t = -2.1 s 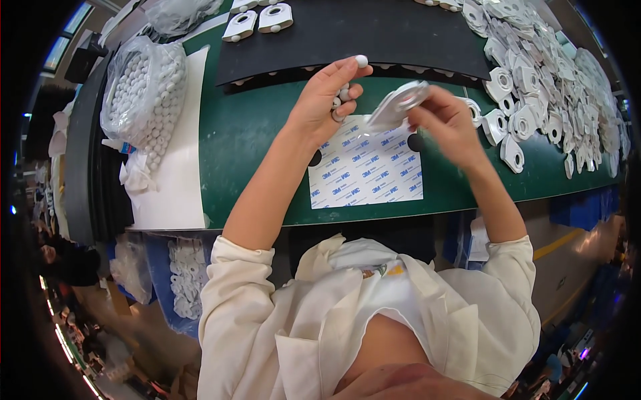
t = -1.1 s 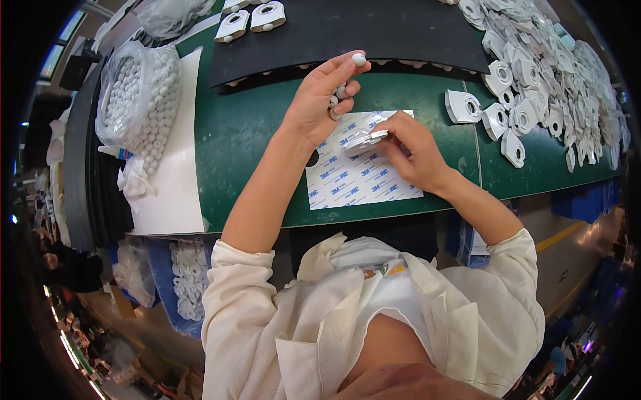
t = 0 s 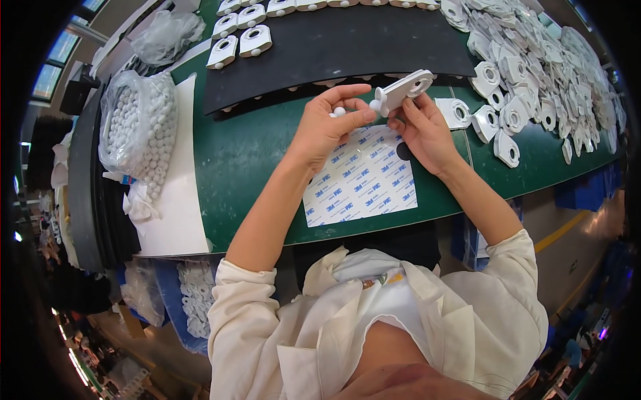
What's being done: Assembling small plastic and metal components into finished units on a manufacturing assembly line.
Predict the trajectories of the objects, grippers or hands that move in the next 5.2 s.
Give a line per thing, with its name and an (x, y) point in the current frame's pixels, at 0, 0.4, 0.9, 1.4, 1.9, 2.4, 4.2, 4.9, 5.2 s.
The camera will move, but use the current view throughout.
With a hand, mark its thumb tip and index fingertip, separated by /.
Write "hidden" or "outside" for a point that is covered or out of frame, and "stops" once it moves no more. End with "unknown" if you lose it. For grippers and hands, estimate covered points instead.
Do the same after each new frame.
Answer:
white plastic housing with round hole: (404, 91) (356, 47) (287, 32) stops
white plastic housing with round hole: (454, 113) (451, 113) (448, 113) (445, 113) (437, 121) (433, 144) (421, 100) (415, 105) (400, 105)
handful of small white balls: (339, 112) (337, 118) (335, 125) (330, 117) (328, 118) (331, 116) (345, 113) (343, 114) (346, 118)
left hand: (373, 116)/(369, 94) (358, 95)/(354, 88) (346, 102)/(352, 86) (335, 84)/(345, 86) (339, 82)/(350, 79) (343, 82)/(348, 80) (376, 112)/(376, 100) (381, 132)/(377, 111) (387, 144)/(377, 123)
right hand: (410, 97)/(399, 90) (372, 55)/(365, 42) (297, 21)/(305, 13) (442, 110)/(445, 102) (449, 139)/(454, 125) (447, 145)/(444, 126) (425, 109)/(413, 98) (420, 111)/(409, 98) (414, 113)/(401, 102)

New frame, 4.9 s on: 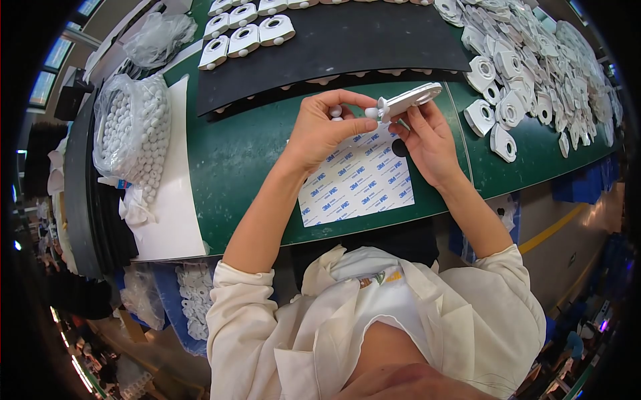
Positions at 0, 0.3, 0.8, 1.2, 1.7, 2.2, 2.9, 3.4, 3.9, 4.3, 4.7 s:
white plastic housing with round hole: (410, 101) (395, 101) (331, 34) (312, 24) stops
white plastic housing with round hole: (481, 73) (481, 73) (481, 73) (481, 73) (484, 73) (494, 71) (359, 146) (357, 150) (413, 106) (413, 108) (408, 113)
handful of small white balls: (337, 112) (340, 116) (328, 120) (319, 123) (323, 121) (316, 119) (320, 114) (321, 117) hidden hidden hidden
left hand: (375, 129)/(371, 108) (382, 141)/(372, 120) (348, 88)/(346, 86) (333, 94)/(338, 83) (328, 78)/(341, 88) (331, 79)/(339, 72) (333, 78)/(342, 72) (337, 82)/(344, 71) (369, 107)/(373, 99) (372, 113)/(370, 111) (373, 131)/(363, 127)
right hand: (415, 107)/(404, 94) (408, 109)/(395, 98) (340, 28)/(339, 19) (346, 15)/(349, 6) (477, 75)/(500, 73) (500, 83)/(503, 79) (376, 148)/(373, 140) (376, 150)/(370, 141) (416, 114)/(407, 97) (418, 115)/(409, 99) (411, 120)/(399, 108)

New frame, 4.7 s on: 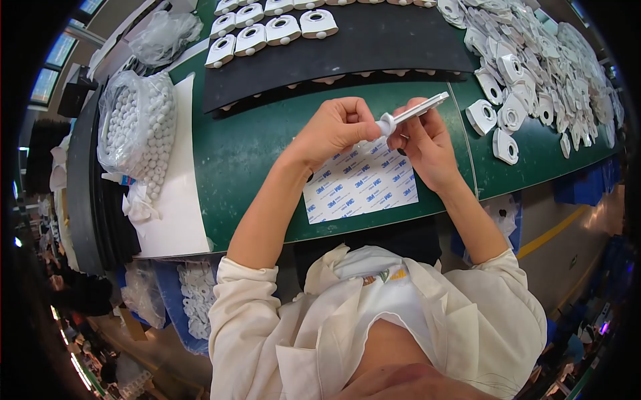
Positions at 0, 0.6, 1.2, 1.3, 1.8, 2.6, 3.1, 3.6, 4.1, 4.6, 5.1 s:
white plastic housing with round hole: (413, 112) (358, 21) (352, 21) stops
white plastic housing with round hole: (481, 117) (480, 116) (480, 115) (469, 116) (454, 143) (365, 141) (358, 152) (416, 102) (407, 101) (388, 54) (384, 19)
handful of small white balls: hidden (326, 116) (330, 110) (328, 107) (347, 77) (346, 74) (349, 77) (377, 107) (381, 118) (355, 113) (332, 110)
left hand: (378, 130)/(368, 126) (331, 80)/(343, 86) (325, 74)/(345, 85) (323, 74)/(343, 84) (339, 77)/(346, 76) (339, 77)/(347, 73) (342, 81)/(350, 70) (379, 115)/(372, 103) (385, 130)/(375, 110) (370, 102)/(360, 88) (331, 88)/(340, 84)
right hand: (415, 120)/(403, 107) (368, 12)/(369, 8) (475, 118)/(479, 114) (466, 131)/(469, 124) (462, 145)/(462, 121) (378, 147)/(376, 138) (377, 150)/(371, 142) (419, 110)/(410, 94) (413, 111)/(402, 99) (405, 61)/(398, 48) (400, 12)/(398, 11)

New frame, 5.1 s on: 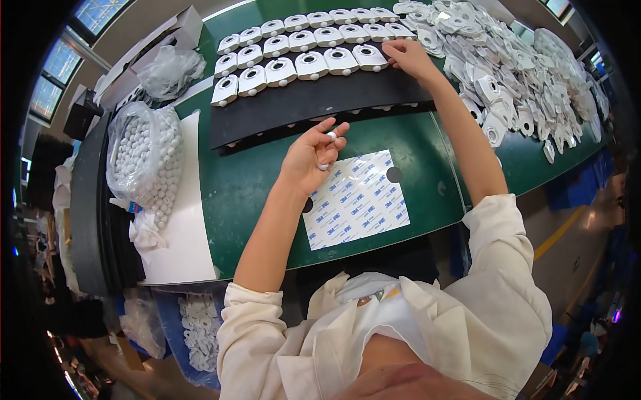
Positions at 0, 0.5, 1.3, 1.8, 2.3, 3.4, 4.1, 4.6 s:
white plastic housing with round hole: (488, 162) (487, 161) (440, 159) (363, 166) (358, 174) (403, 134) (399, 142) (402, 57)
handful of small white balls: (329, 145) (327, 120) (345, 118) (340, 113) (339, 114) (369, 142) (342, 153) (325, 160)
left hand: (327, 124)/(334, 121) (317, 110)/(333, 118) (340, 120)/(344, 115) (334, 116)/(341, 113) (333, 117)/(340, 111) (370, 146)/(368, 138) (371, 164)/(358, 160) (321, 119)/(331, 121)
right hand: (385, 49)/(383, 47) (486, 147)/(492, 147) (445, 163)/(448, 140) (381, 171)/(376, 163) (375, 173)/(372, 165) (408, 141)/(398, 129) (402, 141)/(393, 137) (411, 48)/(411, 45)

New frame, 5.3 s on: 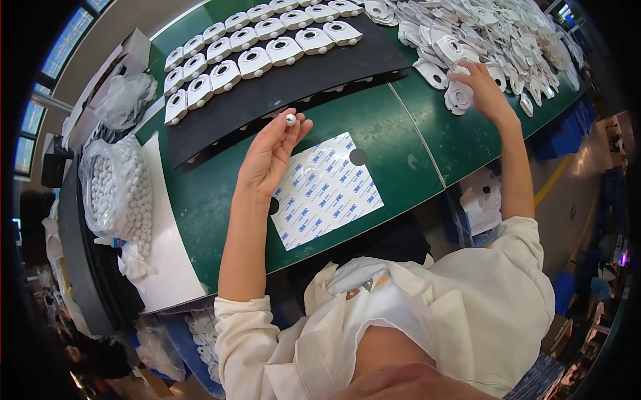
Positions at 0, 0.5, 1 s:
white plastic housing with round hole: (460, 78) (437, 79) (321, 154)
handful of small white balls: (290, 120) (285, 111) (289, 107)
left hand: (286, 118)/(293, 113) (271, 108)/(287, 113) (280, 111)/(287, 103)
right hand: (476, 89)/(455, 72) (449, 91)/(455, 79) (334, 161)/(329, 152)

